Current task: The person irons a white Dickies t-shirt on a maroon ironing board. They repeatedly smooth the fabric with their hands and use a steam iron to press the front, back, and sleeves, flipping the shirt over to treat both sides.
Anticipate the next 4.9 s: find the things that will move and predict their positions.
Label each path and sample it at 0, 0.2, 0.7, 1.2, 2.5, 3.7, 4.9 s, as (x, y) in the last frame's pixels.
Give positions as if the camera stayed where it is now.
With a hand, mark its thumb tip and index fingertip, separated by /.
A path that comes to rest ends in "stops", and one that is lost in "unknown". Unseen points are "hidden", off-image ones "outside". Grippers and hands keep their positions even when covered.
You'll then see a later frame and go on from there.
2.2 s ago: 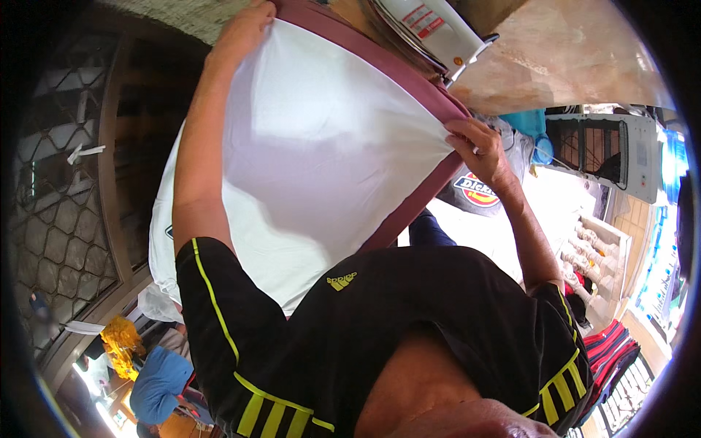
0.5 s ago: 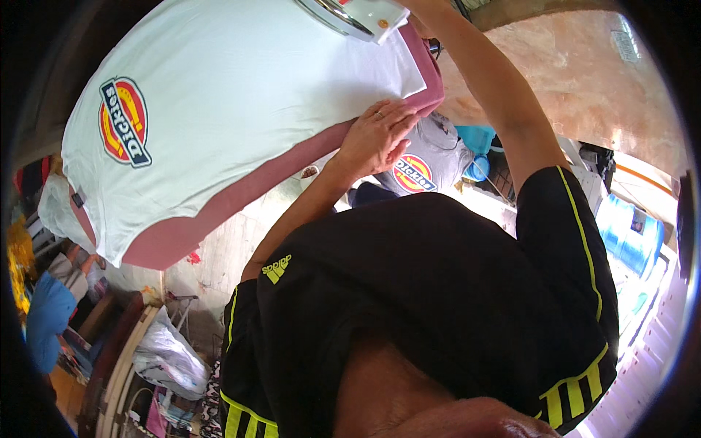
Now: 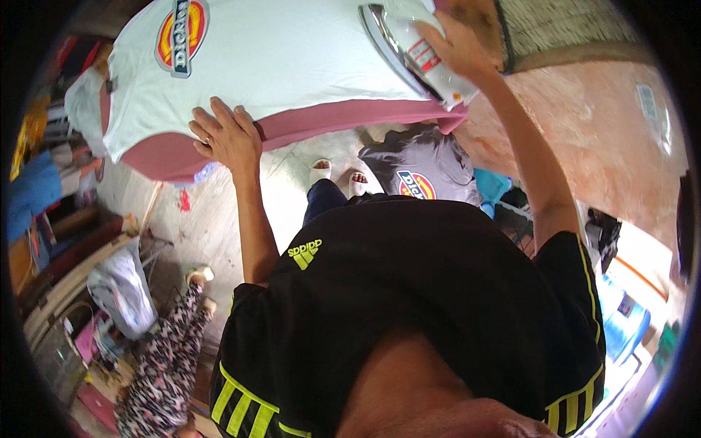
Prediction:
white Dickies t-shirt: (276, 42) (276, 42) (263, 50) (257, 29) (294, 29) (291, 42) (291, 42)
white clothes iron: (414, 53) (389, 55) (383, 76) (272, 133) (272, 120) outside (353, 33)
left hand: (244, 110)/(213, 101) (212, 129)/(189, 135) (205, 141)/(201, 143) (212, 156)/(211, 160) (130, 131)/(131, 140) (279, 89)/(248, 55) (237, 82)/(211, 66)
right hand: (416, 26)/(423, 23) (386, 28)/(395, 24) (380, 60)/(380, 51) (239, 134)/(250, 111) (257, 119)/(274, 102) outside (343, 10)/outside

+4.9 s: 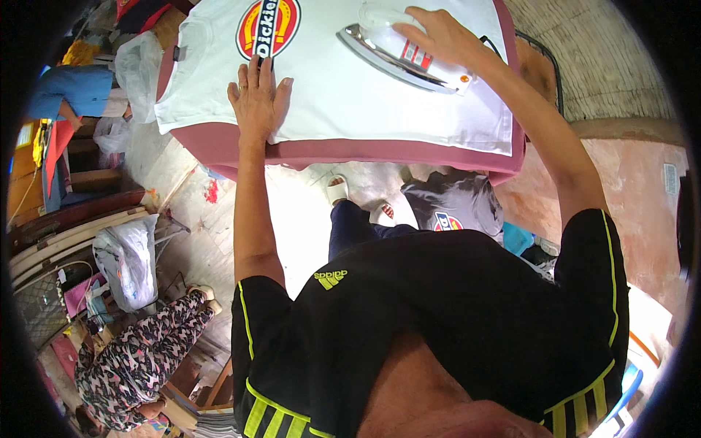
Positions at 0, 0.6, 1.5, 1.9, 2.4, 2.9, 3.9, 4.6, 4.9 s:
white clothes iron: (403, 53) outside (474, 8) (480, 101) (461, 112) (441, 125) (323, 116) (505, 97) (543, 101)
left hand: (286, 80)/(265, 60) (291, 86)/(267, 64) (429, 140)/(426, 92) (419, 127)/(404, 83) (416, 126)/(399, 80) (332, 128)/(300, 105) (279, 159)/(272, 141) (435, 113)/(436, 78) (455, 52)/(467, 38)
right hand: (396, 27)/(402, 20) outside outside (494, 102)/(494, 91) outside (447, 125)/(445, 104) (310, 111)/(325, 100) (514, 81)/(521, 71) (555, 82)/(555, 84)

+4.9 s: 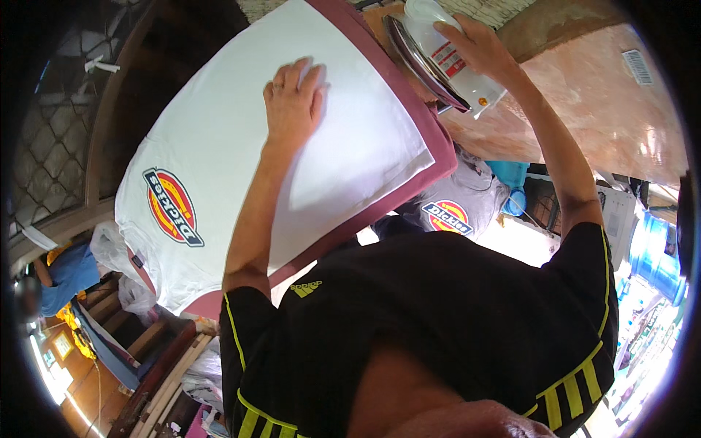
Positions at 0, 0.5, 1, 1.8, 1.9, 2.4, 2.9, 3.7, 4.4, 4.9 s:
white Dickies t-shirt: (241, 151) (258, 166) (228, 142) (247, 171) (247, 171) (247, 171) (247, 171) (247, 171) (244, 153) (215, 186)
white clothes iron: (442, 59) (439, 71) (446, 53) (446, 53) (446, 53) (446, 53) (446, 53) (449, 38) (256, 266) (192, 286)
left hand: (322, 91)/(320, 67) (306, 15)/(321, 6) (328, 8)/(328, 2) (208, 258)/(196, 260) (193, 273)/(182, 277) (178, 276)/(163, 276) (215, 258)/(186, 262) (250, 271)/(225, 269) (175, 281)/(171, 286) (167, 287)/(171, 284)
right hand: (440, 30)/(443, 27) (433, 29)/(437, 3) (425, 146)/(435, 123) (369, 132)/(357, 112) (352, 136)/(341, 115) (358, 128)/(343, 103) (361, 128)/(342, 105) (443, 17)/(444, 14) (234, 282)/(229, 264) (179, 303)/(176, 288)

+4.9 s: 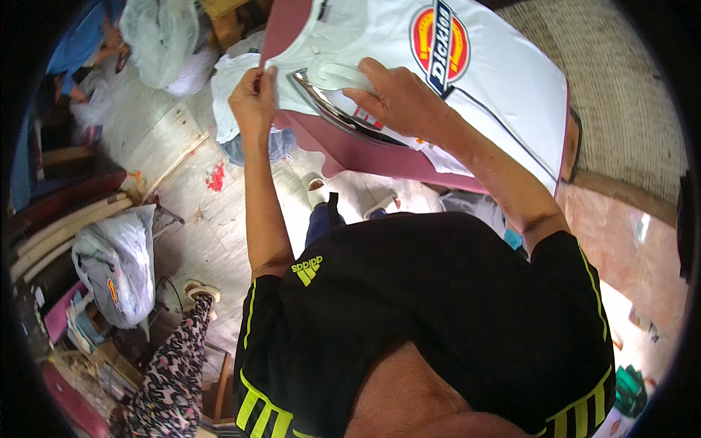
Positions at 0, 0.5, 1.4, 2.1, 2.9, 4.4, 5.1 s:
white Dickies t-shirt: (482, 82) (471, 86) (474, 84) (468, 94) stops
white clothes iron: (353, 101) (453, 172) (380, 114) (472, 161) (455, 170) (448, 157) (493, 140)
left hand: (271, 69)/(268, 74) (263, 70)/(262, 78) (273, 76)/(262, 86) (403, 101)/(387, 64) (416, 160)/(419, 152) (357, 87)/(326, 59) (452, 179)/(457, 150)
right hand: (350, 94)/(367, 81) (464, 175)/(475, 163) (392, 112)/(401, 94) (486, 160)/(494, 151) (478, 166)/(478, 157) (469, 157)/(471, 145) (516, 133)/(517, 124)

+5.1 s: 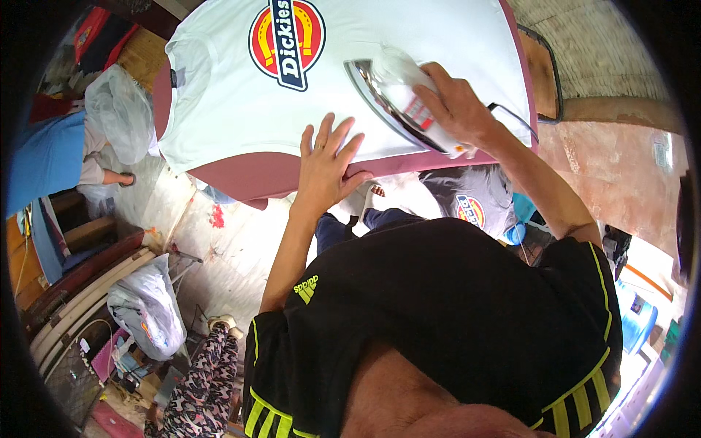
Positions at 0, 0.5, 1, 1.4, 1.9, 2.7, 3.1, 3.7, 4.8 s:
white Dickies t-shirt: (356, 49) (356, 49) (356, 49) (356, 49) (356, 49) (356, 49) (356, 49) (356, 49) (382, 58)
white clothes iron: (407, 103) (425, 2) (414, 44) (440, 19) (473, 115) (505, 84) outside (520, 32) (543, 95)
left hand: (370, 168)/(361, 134) (357, 165)/(357, 160) (359, 169)/(357, 158) (383, 127)/(357, 95) (365, 117)/(338, 87) (357, 121)/(329, 92) (359, 131)/(331, 101) (499, 156)/(511, 124) (512, 81)/(517, 83)
right hand: (413, 83)/(421, 71) outside (417, 33)/(416, 20) outside (481, 106)/(475, 87) (506, 73)/(501, 57) outside (522, 16)/(518, 8) (554, 69)/(561, 59)

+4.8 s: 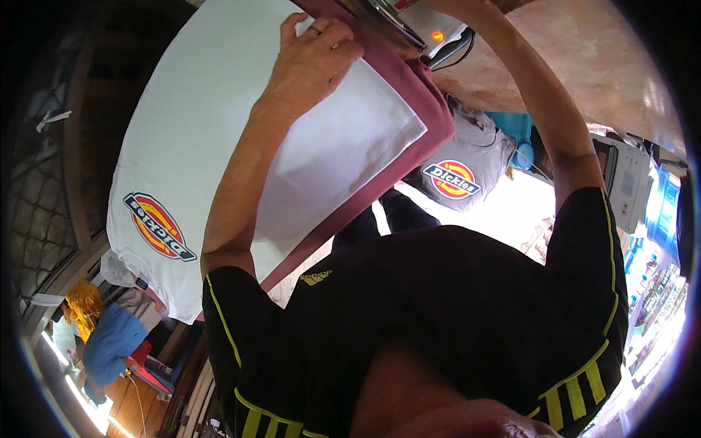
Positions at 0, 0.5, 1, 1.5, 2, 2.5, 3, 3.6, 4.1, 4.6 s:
white Dickies t-shirt: (225, 153) (224, 169) (253, 170) (236, 156) (246, 162) (240, 156) (217, 143) (263, 170) (254, 160) (297, 147)
white clothes iron: (416, 20) outside stops
left hand: (347, 55)/(358, 49) (323, 50)/(326, 39) (313, 155)/(295, 137) (394, 187)/(359, 135) (410, 163)/(406, 136) (240, 286)/(210, 281) (191, 300)/(183, 291) (235, 329)/(227, 321) (216, 315)/(205, 313) (151, 281)/(153, 277)
right hand: outside (322, 71)/(302, 57) (338, 109)/(315, 99) (411, 115)/(391, 103) (426, 133)/(402, 110) (448, 67)/(438, 59) (433, 74)/(427, 69) (489, 167)/(487, 164) (427, 166)/(416, 151) (152, 173)/(145, 167)

